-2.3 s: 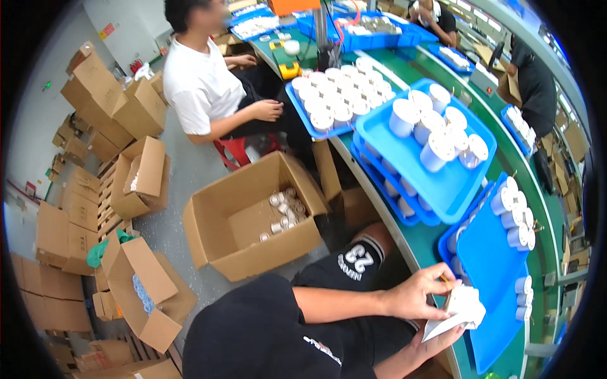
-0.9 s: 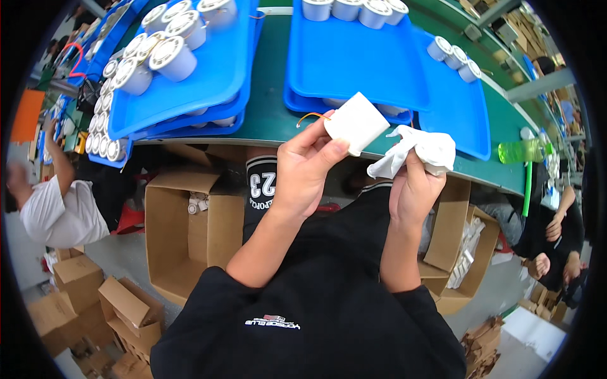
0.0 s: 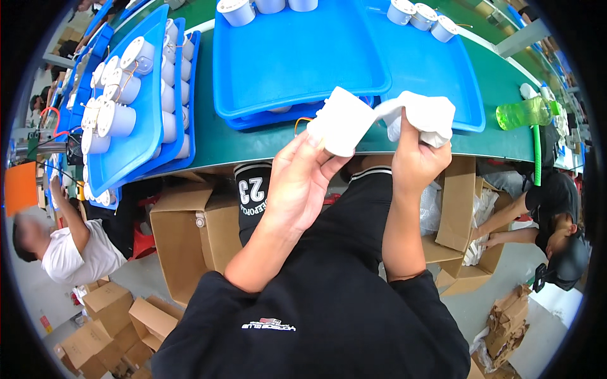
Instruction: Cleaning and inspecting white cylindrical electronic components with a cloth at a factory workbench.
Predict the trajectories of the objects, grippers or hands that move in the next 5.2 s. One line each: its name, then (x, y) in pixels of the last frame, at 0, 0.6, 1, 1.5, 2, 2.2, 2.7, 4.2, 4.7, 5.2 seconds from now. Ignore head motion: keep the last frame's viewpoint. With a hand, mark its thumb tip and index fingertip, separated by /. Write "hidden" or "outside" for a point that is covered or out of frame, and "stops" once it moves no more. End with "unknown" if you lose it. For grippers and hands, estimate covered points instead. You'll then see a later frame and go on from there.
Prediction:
white cylindrical component with wire: (340, 121) (333, 101) (374, 117) (354, 93) (415, 184) (403, 194) (399, 183) (382, 7) stops
white cylindrical component with wire: (95, 141) (95, 141) (95, 141) (95, 141) (95, 141) (95, 141) (95, 141) (95, 141) (95, 141) (98, 154)
white cloth: (424, 116) (449, 143) (398, 161) (441, 136) (458, 165) (466, 196) (428, 183) (384, 186) (342, 188) (289, 209)
left hand: (311, 133)/(326, 116) (298, 114)/(321, 99) (365, 152)/(342, 104) (308, 96)/(364, 98) (375, 205)/(398, 200) (373, 226)/(391, 225) (378, 215)/(395, 218) (235, 2)/outside (100, 126)/(89, 129) (102, 148)/(95, 135)
right hand: (407, 111)/(419, 105) (442, 148)/(457, 129) (390, 155)/(395, 127) (450, 132)/(452, 117) (464, 164)/(475, 153) (469, 196)/(480, 187) (425, 200)/(436, 192) (387, 181)/(384, 173) (339, 184)/(334, 171) (290, 200)/(282, 188)

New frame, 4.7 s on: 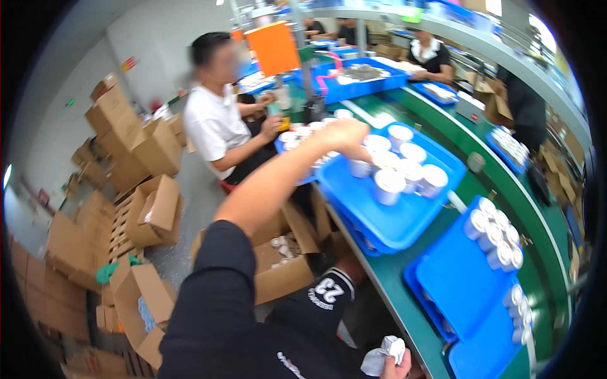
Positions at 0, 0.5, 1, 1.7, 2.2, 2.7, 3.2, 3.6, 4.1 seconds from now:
white cylindrical component with wire: (360, 164) (346, 166) (369, 193) (395, 352) (390, 351) (382, 378) (422, 345) (433, 339) (436, 342)
white cloth: (384, 355) (357, 333) (400, 317) (410, 356) (405, 358) (413, 369) (388, 372) outside (479, 359)
left hand: (367, 159)/(356, 139) (351, 167)/(355, 151) (366, 211)/(384, 181) (379, 353)/(408, 338) (377, 354)/(401, 342) (364, 378)/(402, 371) (405, 354)/(424, 329) (420, 334)/(431, 318) (427, 328)/(433, 334)
right hand: (387, 353)/(393, 344) (365, 331)/(369, 320) (405, 325)/(419, 314) (410, 358)/(414, 351) (398, 362)/(408, 356) outside/(385, 372) (422, 364)/(425, 345) outside (465, 367)/(470, 369)

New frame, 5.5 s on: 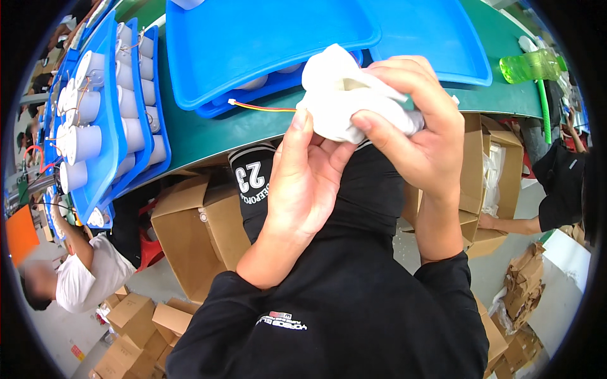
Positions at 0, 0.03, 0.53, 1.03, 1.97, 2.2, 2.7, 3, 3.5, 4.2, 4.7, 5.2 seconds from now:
white cylindrical component with wire: (332, 106) (333, 106) (346, 117) (350, 113) (366, 133) (353, 141) (349, 139) (339, 140) (318, 159) (310, 168) (292, 181) (309, 172)
white cloth: (365, 95) (366, 95) (384, 105) (415, 80) (406, 136) (391, 146) (388, 155) (379, 152) (358, 168) (352, 168) (329, 182) (360, 172)
left hand: (291, 110)/(326, 91) (292, 111)/(327, 92) (309, 115)/(339, 101) (311, 115)/(340, 104) (362, 164)/(340, 108) (350, 171)/(331, 114) (331, 179)/(320, 128) (324, 186)/(305, 136) (306, 197)/(287, 151) (303, 199)/(288, 160) (289, 204)/(276, 165) (301, 198)/(287, 152)
right hand: (365, 112)/(374, 78) (365, 112)/(373, 79) (381, 119)/(383, 104) (437, 89)/(428, 76) (395, 139)/(392, 130) (388, 155)/(380, 135) (388, 155)/(383, 127) (379, 141)/(368, 118) (354, 156)/(347, 136) (346, 161)/(339, 142) (322, 181)/(314, 169) (361, 167)/(345, 160)

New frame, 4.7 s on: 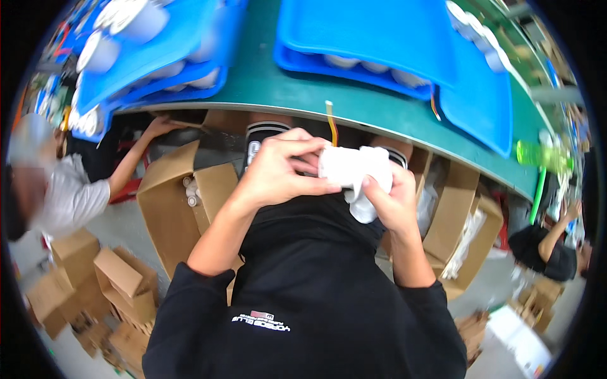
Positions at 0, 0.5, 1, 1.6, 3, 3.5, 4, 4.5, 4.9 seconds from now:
white cylindrical component with wire: (343, 167) (369, 165) (381, 175) (452, 143) (479, 157) stops
white cloth: (372, 182) (407, 184) (412, 189) (448, 210) (530, 248) (520, 258) (514, 255) (515, 257) (518, 239)
green plastic bottle: (543, 155) (543, 155) (543, 155) (543, 155) (558, 210) (560, 236) (557, 235) (545, 223) (546, 192)
left hand: (331, 186)/(332, 146) (353, 184)/(356, 139) (371, 196)/(372, 151) (439, 157)/(464, 126) (543, 196)/(557, 189) (547, 216)/(555, 232) (545, 219)/(549, 231) (531, 207)/(544, 217) (532, 189)/(544, 177)
right hand: (367, 178)/(362, 165) (409, 181)/(399, 169) (401, 186)/(400, 167) (457, 211)/(456, 200) (526, 255)/(531, 251) (517, 252)/(524, 254) (510, 249)/(518, 252) (512, 257)/(520, 256) (513, 247)/(521, 248)

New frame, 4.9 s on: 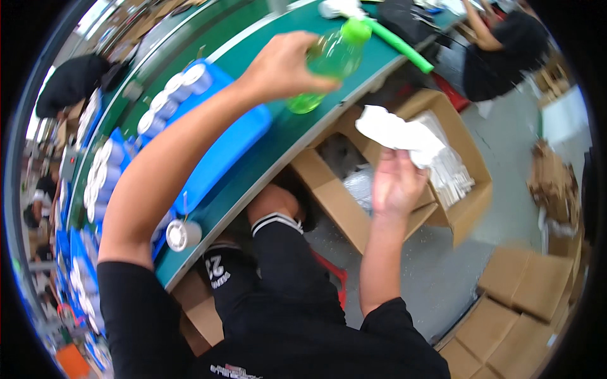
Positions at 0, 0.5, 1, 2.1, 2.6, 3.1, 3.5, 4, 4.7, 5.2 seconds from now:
white cylindrical component with wire: (183, 234) (183, 234) (183, 234) (200, 251) (174, 262) (165, 271) (166, 265) (167, 264) (173, 278) (169, 263)
white cloth: (400, 135) (381, 163) (354, 186) (227, 232) (188, 253) (164, 258) (171, 240) (166, 247) (178, 241) (218, 172)
green plastic bottle: (327, 64) (285, 55) (263, 48) stops
left hand: (333, 84)/(327, 53) (308, 30)/(274, 32) (191, 222)/(183, 190) (224, 264)/(189, 243) (204, 271)/(170, 255) (194, 276)/(155, 263) (195, 273)/(159, 264) (196, 271)/(160, 263) (179, 292)/(175, 257) (164, 274)/(183, 253)
right hand: (405, 150)/(421, 131) (388, 170)/(395, 154) (359, 192)/(362, 182) (227, 255)/(212, 248) (201, 269)/(182, 265) (182, 270)/(160, 261) (179, 252)/(172, 241) (177, 262)/(173, 257) (183, 242)/(187, 235) (235, 176)/(217, 153)

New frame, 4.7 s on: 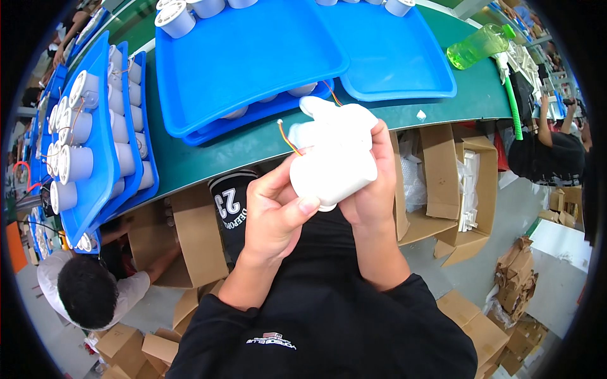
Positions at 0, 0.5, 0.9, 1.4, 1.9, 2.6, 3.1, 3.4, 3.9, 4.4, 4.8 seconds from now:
white cylindrical component with wire: (333, 174) (299, 148) (300, 141) (326, 181) (319, 170) (318, 170) (329, 170) (320, 167) (321, 175) (316, 169) (286, 151)
white cloth: (339, 126) (432, 97) (349, 128) (321, 134) (377, 146) (333, 145) (341, 150) (334, 145) (328, 145) (332, 141) (339, 151)
left hand: (316, 199)/(305, 145) (264, 162)/(296, 144) (253, 155)/(297, 137) (293, 181)/(320, 164) (316, 198)/(289, 149) (331, 199)/(293, 151) (335, 201)/(307, 156) (328, 196)/(301, 153) (287, 174)/(323, 165) (273, 162)/(316, 157) (261, 158)/(315, 150)
right hand: (358, 133)/(359, 128) (464, 119)/(451, 87) (340, 168)/(352, 160) (343, 139)/(327, 123) (368, 186)/(362, 168) (344, 166)/(353, 150) (351, 163)/(343, 136) (348, 171)/(344, 150) (358, 192)/(353, 162) (346, 159)/(347, 143) (360, 131)/(351, 128)

